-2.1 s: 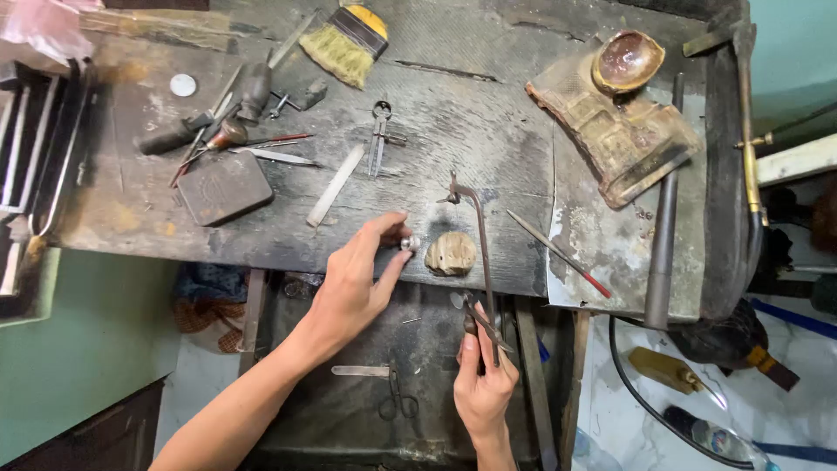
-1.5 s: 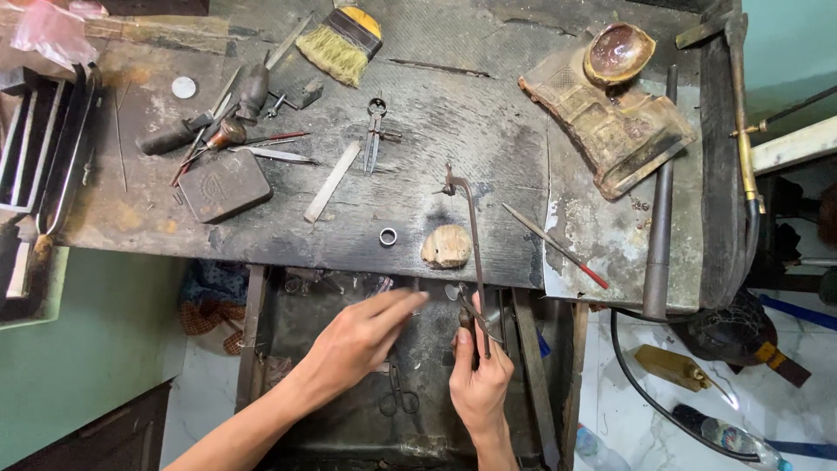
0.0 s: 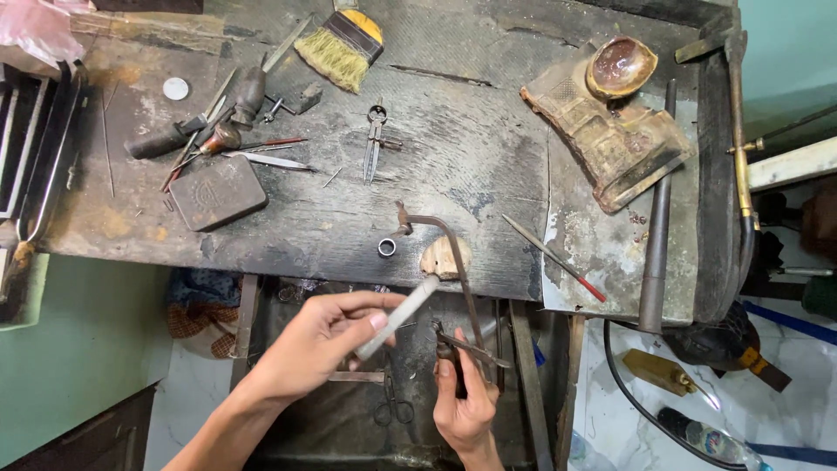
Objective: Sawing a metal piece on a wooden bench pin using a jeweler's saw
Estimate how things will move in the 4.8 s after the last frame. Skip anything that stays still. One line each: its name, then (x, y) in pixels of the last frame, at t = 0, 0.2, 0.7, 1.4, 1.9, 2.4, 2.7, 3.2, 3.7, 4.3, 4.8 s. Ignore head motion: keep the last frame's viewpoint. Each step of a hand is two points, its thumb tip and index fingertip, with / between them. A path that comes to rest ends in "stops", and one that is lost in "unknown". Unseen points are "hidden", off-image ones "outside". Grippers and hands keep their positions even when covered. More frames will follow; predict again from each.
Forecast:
jeweler's saw: (463, 281) (446, 289) (491, 274) (501, 273) (445, 275) (435, 261) (429, 261) (432, 274) (427, 254) (435, 278) (426, 239)
silver metal ring: (386, 247) (386, 247) (386, 247) (412, 247) (422, 243) stops
white wax stick: (396, 318) (371, 286) (303, 120) (302, 130) stops
left hand: (386, 322)/(408, 305) (360, 288)/(383, 270) (296, 140)/(293, 117) (414, 257)/(417, 242) (419, 248)/(417, 246) (416, 245)/(419, 241) (418, 247)/(416, 244) (414, 242)/(414, 247) stops
right hand: (443, 365)/(459, 338) (438, 365)/(450, 340) (459, 362)/(474, 337) (460, 368)/(489, 335) (439, 363)/(466, 334) (438, 341)/(442, 323) (435, 338)/(443, 314) (441, 362)/(444, 344) (428, 331)/(436, 304) (445, 364)/(448, 338) (430, 320)/(437, 293)

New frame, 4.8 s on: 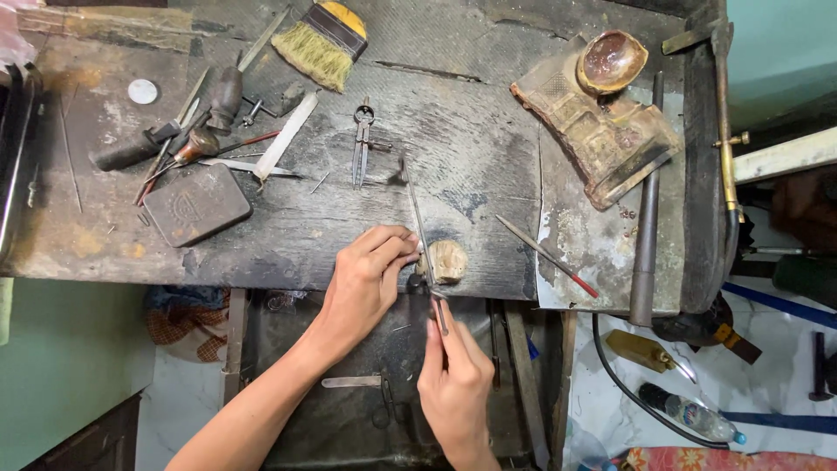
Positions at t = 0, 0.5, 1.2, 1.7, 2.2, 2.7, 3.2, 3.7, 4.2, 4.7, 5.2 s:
jeweler's saw: (422, 246) (430, 261) (432, 282) (423, 249) (435, 285) (424, 252) (434, 281) (441, 251) (429, 248) (426, 256) (432, 278)
right hand: (431, 329)/(437, 300) (438, 343)/(444, 318) (442, 361)/(444, 339) (430, 331)/(436, 304) (450, 374)/(452, 346) (434, 334)/(436, 305) (447, 371)/(448, 342) (442, 330)/(443, 304) (434, 331)/(434, 305) (435, 336)/(437, 313) (443, 367)/(446, 340)

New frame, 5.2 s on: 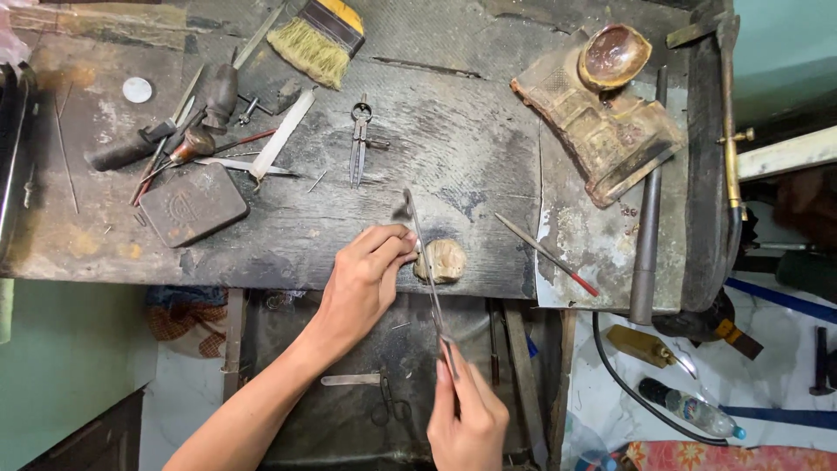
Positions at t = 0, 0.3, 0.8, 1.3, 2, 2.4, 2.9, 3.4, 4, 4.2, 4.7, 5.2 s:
jeweler's saw: (430, 279) (428, 269) (432, 276) (425, 259) (434, 283) (428, 275) (432, 282) (421, 263) (420, 255) (418, 255) (415, 249) (428, 286)
right hand: (441, 368)/(444, 341) (433, 353)/(436, 331) (440, 360)/(443, 334) (428, 346)/(434, 315) (436, 370)/(438, 343) (437, 364)/(440, 341) (442, 366)/(443, 339) (432, 349)/(434, 322) (431, 338)/(435, 310) (433, 337)/(437, 314) (433, 328)/(433, 304) (447, 371)/(451, 335)

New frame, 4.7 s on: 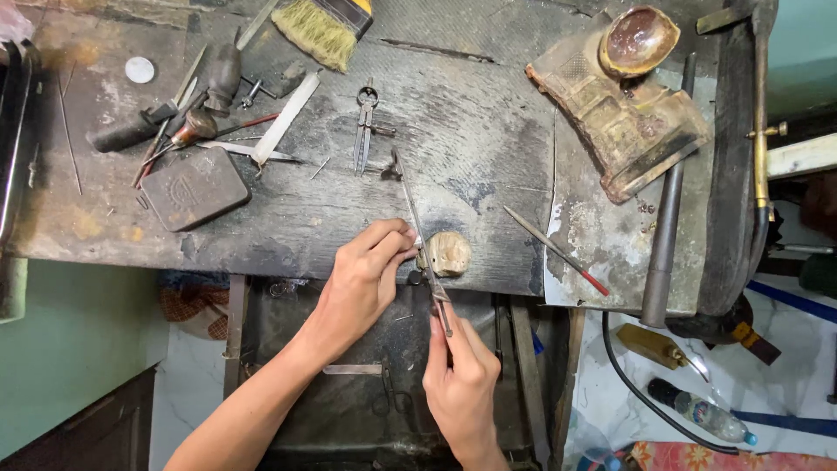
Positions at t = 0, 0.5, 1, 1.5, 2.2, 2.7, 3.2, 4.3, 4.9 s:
jeweler's saw: (420, 242) (431, 281) (431, 275) (425, 269) (423, 257) (431, 275) (427, 273) (422, 258) (428, 266)
right hand: (435, 324)/(436, 300) (448, 369)/(453, 332) (446, 362)/(445, 345) (436, 354)/(442, 317) (435, 341)/(439, 308) (442, 361)/(442, 343) (440, 361)/(447, 328) (431, 344)/(437, 311) (438, 352)/(439, 328)

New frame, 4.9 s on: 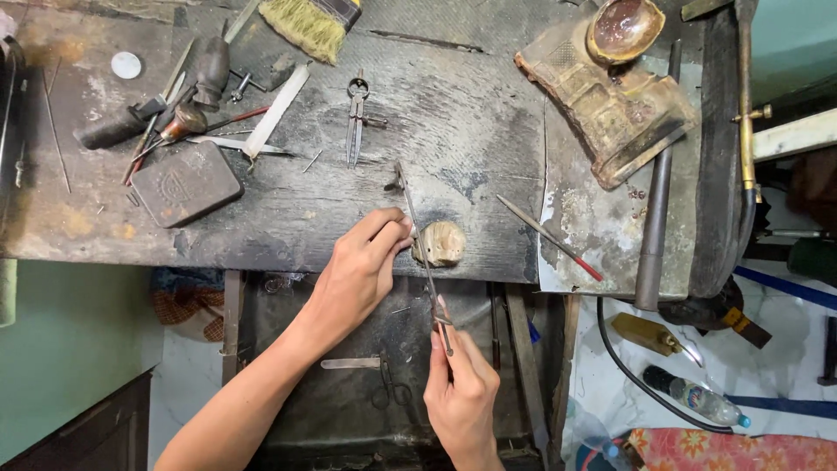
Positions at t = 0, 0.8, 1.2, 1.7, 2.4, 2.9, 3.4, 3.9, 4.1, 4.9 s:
jeweler's saw: (424, 255) (422, 255) (425, 263) (429, 269) (414, 230) (428, 268) (429, 268) (416, 247) (412, 226) (417, 230)
right hand: (436, 340)/(436, 315) (431, 343)/(433, 319) (435, 346)/(433, 330) (439, 356)/(441, 334) (427, 316)/(430, 282) (442, 354)/(441, 330) (438, 354)/(437, 333) (432, 339)/(437, 297) (426, 321)/(432, 282) (428, 328)/(432, 300)

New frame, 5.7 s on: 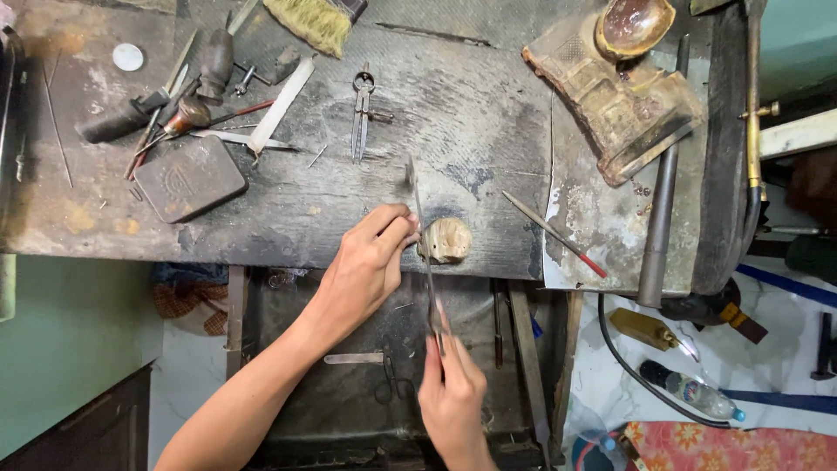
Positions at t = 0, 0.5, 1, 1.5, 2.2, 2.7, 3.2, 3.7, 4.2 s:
jeweler's saw: (426, 255) (457, 269) (477, 253) (466, 253) (499, 263) (507, 269) (490, 264) (437, 271) (489, 256)
silver metal ring: (417, 226) (419, 225) (419, 225) (416, 233) (381, 235) (390, 239) stops
white wax stick: (281, 105) (281, 105) (281, 105) (281, 105) (281, 105) (281, 105) (315, 114) (374, 256) (266, 71)
left hand: (405, 229)/(411, 233) (406, 229)/(410, 235) (413, 234)/(414, 219) (415, 240)/(420, 223) (395, 247)/(378, 236) (318, 222)/(328, 185) (299, 153)/(303, 138) (359, 260)/(382, 241) (267, 107)/(249, 88)
right hand: (428, 345)/(436, 315) (447, 364)/(452, 336) (457, 345)/(466, 316) (449, 337)/(464, 294) (474, 355)/(495, 311) (480, 360)/(502, 315) (468, 365)/(492, 320) (436, 371)/(442, 338) (461, 358)/(486, 318)

